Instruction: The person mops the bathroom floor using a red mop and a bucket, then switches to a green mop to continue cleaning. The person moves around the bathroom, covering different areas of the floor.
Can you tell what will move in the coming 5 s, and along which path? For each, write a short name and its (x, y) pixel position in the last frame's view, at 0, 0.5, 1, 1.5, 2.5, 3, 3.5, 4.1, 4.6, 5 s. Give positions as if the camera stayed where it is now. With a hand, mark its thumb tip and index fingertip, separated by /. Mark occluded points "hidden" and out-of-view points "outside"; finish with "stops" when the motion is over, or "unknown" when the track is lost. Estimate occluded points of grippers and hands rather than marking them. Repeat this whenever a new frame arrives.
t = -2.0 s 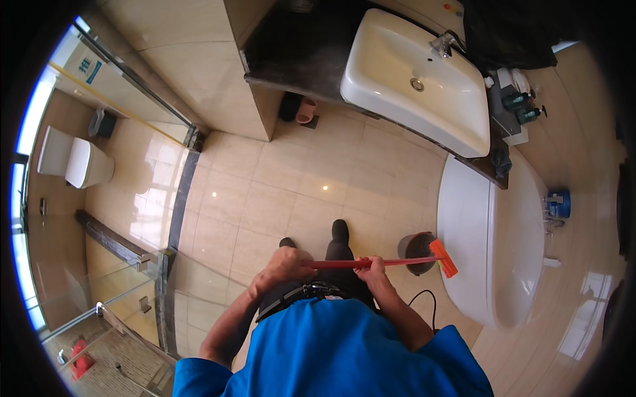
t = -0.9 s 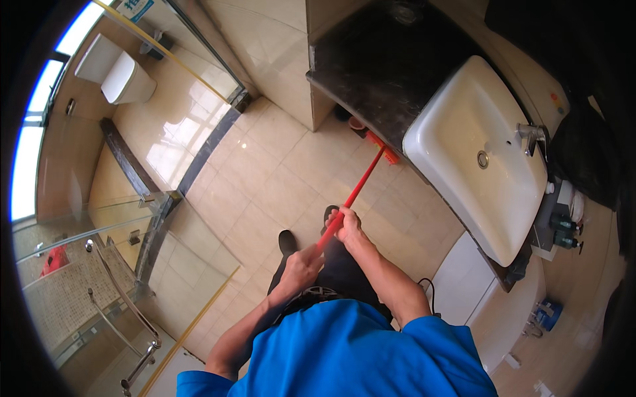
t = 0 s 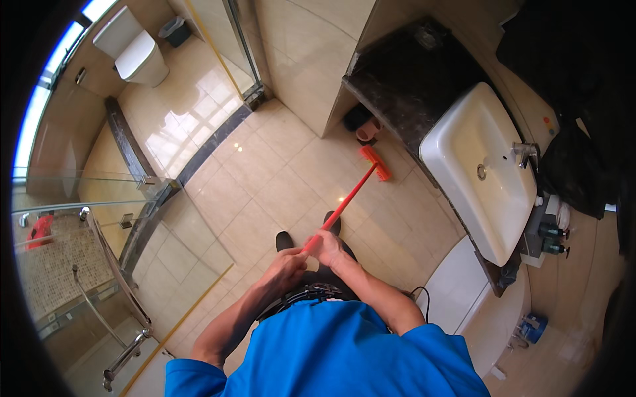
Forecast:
red long-handled mop with orange head: (347, 200) (360, 191) (343, 201) (383, 177) (380, 181) (364, 192) (379, 181) (344, 201) (314, 213) (320, 197)
left hand: (306, 253)/(311, 255) (329, 238)/(332, 244) (305, 259)/(306, 257) (367, 214)/(365, 206) (364, 222)/(364, 211) (332, 249)/(333, 237) (364, 220)/(365, 208) (299, 257)/(301, 245) (273, 275)/(272, 263) (292, 269)/(289, 260)
right hand: (317, 229)/(313, 232) (334, 218)/(329, 223) (312, 235)/(307, 239) (368, 196)/(364, 202) (363, 203)/(362, 209) (338, 225)/(334, 232) (362, 202)/(360, 209) (309, 233)/(306, 241) (290, 238)/(288, 248) (299, 230)/(298, 239)

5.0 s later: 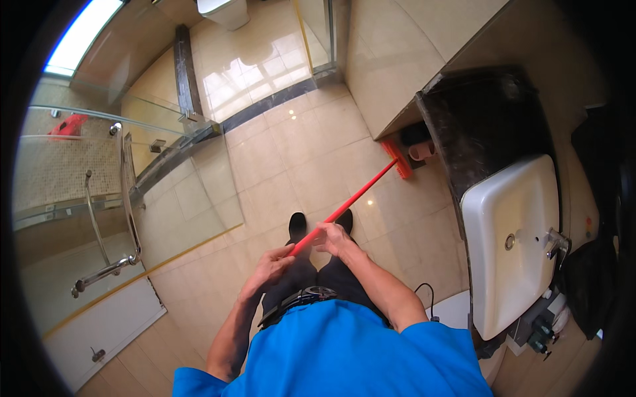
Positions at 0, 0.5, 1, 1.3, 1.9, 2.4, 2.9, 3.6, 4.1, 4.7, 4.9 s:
red long-handled mop with orange head: (351, 200) (352, 198) (321, 218) (340, 201) (324, 209) (345, 196) (327, 205) (339, 197) (338, 195) (319, 213) (309, 217)
left hand: (294, 259)/(296, 248) (304, 248)/(305, 239) (269, 276)/(275, 267) (294, 251)/(296, 242) (268, 268)/(272, 257) (300, 242)/(303, 234) (273, 258)/(276, 249) (289, 244)/(293, 235) (287, 243)/(289, 234) (265, 267)/(269, 259) (256, 276)/(260, 268)
right hand: (317, 223)/(313, 231) (328, 215)/(323, 222) (299, 235)/(296, 242) (319, 216)/(316, 223) (298, 233)/(294, 240) (326, 207)/(323, 215) (302, 224)/(300, 231) (316, 212)/(314, 220) (322, 210)/(319, 217) (300, 231)/(300, 240) (294, 238)/(294, 245)

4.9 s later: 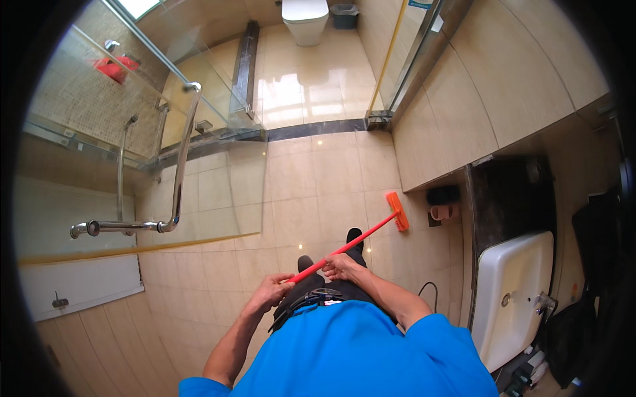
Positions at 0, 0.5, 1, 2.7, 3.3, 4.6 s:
red long-handled mop with orange head: (352, 243) (361, 234) (352, 229) (351, 217) (351, 214) (353, 205)
left hand: (294, 283)/(296, 278) (313, 274)/(315, 269) (299, 273)/(300, 269) (305, 267)/(309, 264) (308, 263)/(313, 261) (318, 254)/(321, 252)
right hand: (326, 259)/(323, 265) (338, 247)/(334, 252) (325, 248)/(321, 254) (321, 243)/(316, 250) (325, 237)/(320, 245) (332, 227)/(328, 234)

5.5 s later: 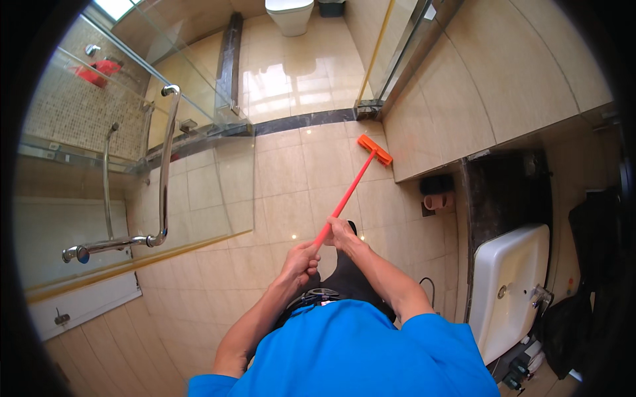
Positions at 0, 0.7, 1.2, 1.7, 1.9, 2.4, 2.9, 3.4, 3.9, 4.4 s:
left hand: (316, 246)/(319, 244) (315, 247)/(319, 245) (310, 256)/(314, 257) (322, 242)/(326, 241) (317, 250)/(322, 249) (316, 250)/(320, 248) (311, 257)/(315, 255) (315, 249)/(319, 248) (310, 256)/(314, 254) (318, 253)/(322, 252)
right hand: (327, 219)/(323, 225) (322, 222)/(319, 230) (316, 232)/(314, 239) (327, 218)/(325, 225) (323, 226)/(322, 233) (321, 226)/(319, 233) (318, 232)/(316, 239) (321, 225)/(319, 233) (316, 231)/(314, 239) (323, 228)/(320, 236)

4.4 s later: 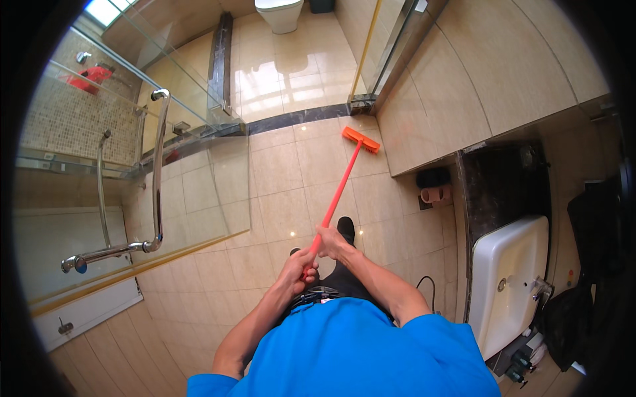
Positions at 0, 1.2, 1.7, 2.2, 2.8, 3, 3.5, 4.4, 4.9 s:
red long-handled mop with orange head: (339, 192) (335, 184) (333, 197) (353, 173) (361, 168) (364, 173) (365, 193) (370, 167) (354, 172)
left hand: (313, 252)/(317, 251) (312, 243)/(316, 245) (308, 258)/(312, 262) (336, 230)/(339, 232) (350, 225)/(352, 229) (353, 231)/(355, 234) (359, 243)/(363, 249) (377, 215)/(381, 219) (357, 224)/(360, 228)
right hand: (317, 226)/(315, 235) (315, 219)/(314, 231) (312, 234)/(311, 244) (334, 208)/(335, 214) (348, 202)/(350, 209) (349, 206)/(350, 213) (354, 219)/(353, 227) (366, 195)/(365, 202) (349, 204)/(348, 212)

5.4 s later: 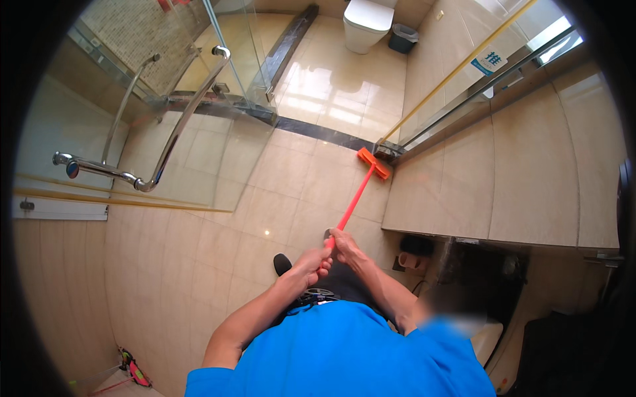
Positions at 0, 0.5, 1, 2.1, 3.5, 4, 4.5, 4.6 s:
red long-handled mop with orange head: (354, 202) (336, 202) (322, 209) (330, 179) (306, 199) (323, 174) (300, 200) (295, 204)
left hand: (330, 249)/(330, 254) (310, 251)/(310, 257) (294, 257)/(296, 263) (297, 233)/(300, 239) (274, 258)/(276, 262) (302, 225)/(304, 229) (267, 259)/(269, 263) (262, 262)/(265, 266)
right hand: (331, 230)/(328, 236) (314, 232)/(309, 241) (299, 239)/(296, 248) (306, 214)/(304, 222) (284, 235)/(287, 245) (308, 204)/(310, 213) (277, 237)/(282, 249) (273, 241)/(278, 251)

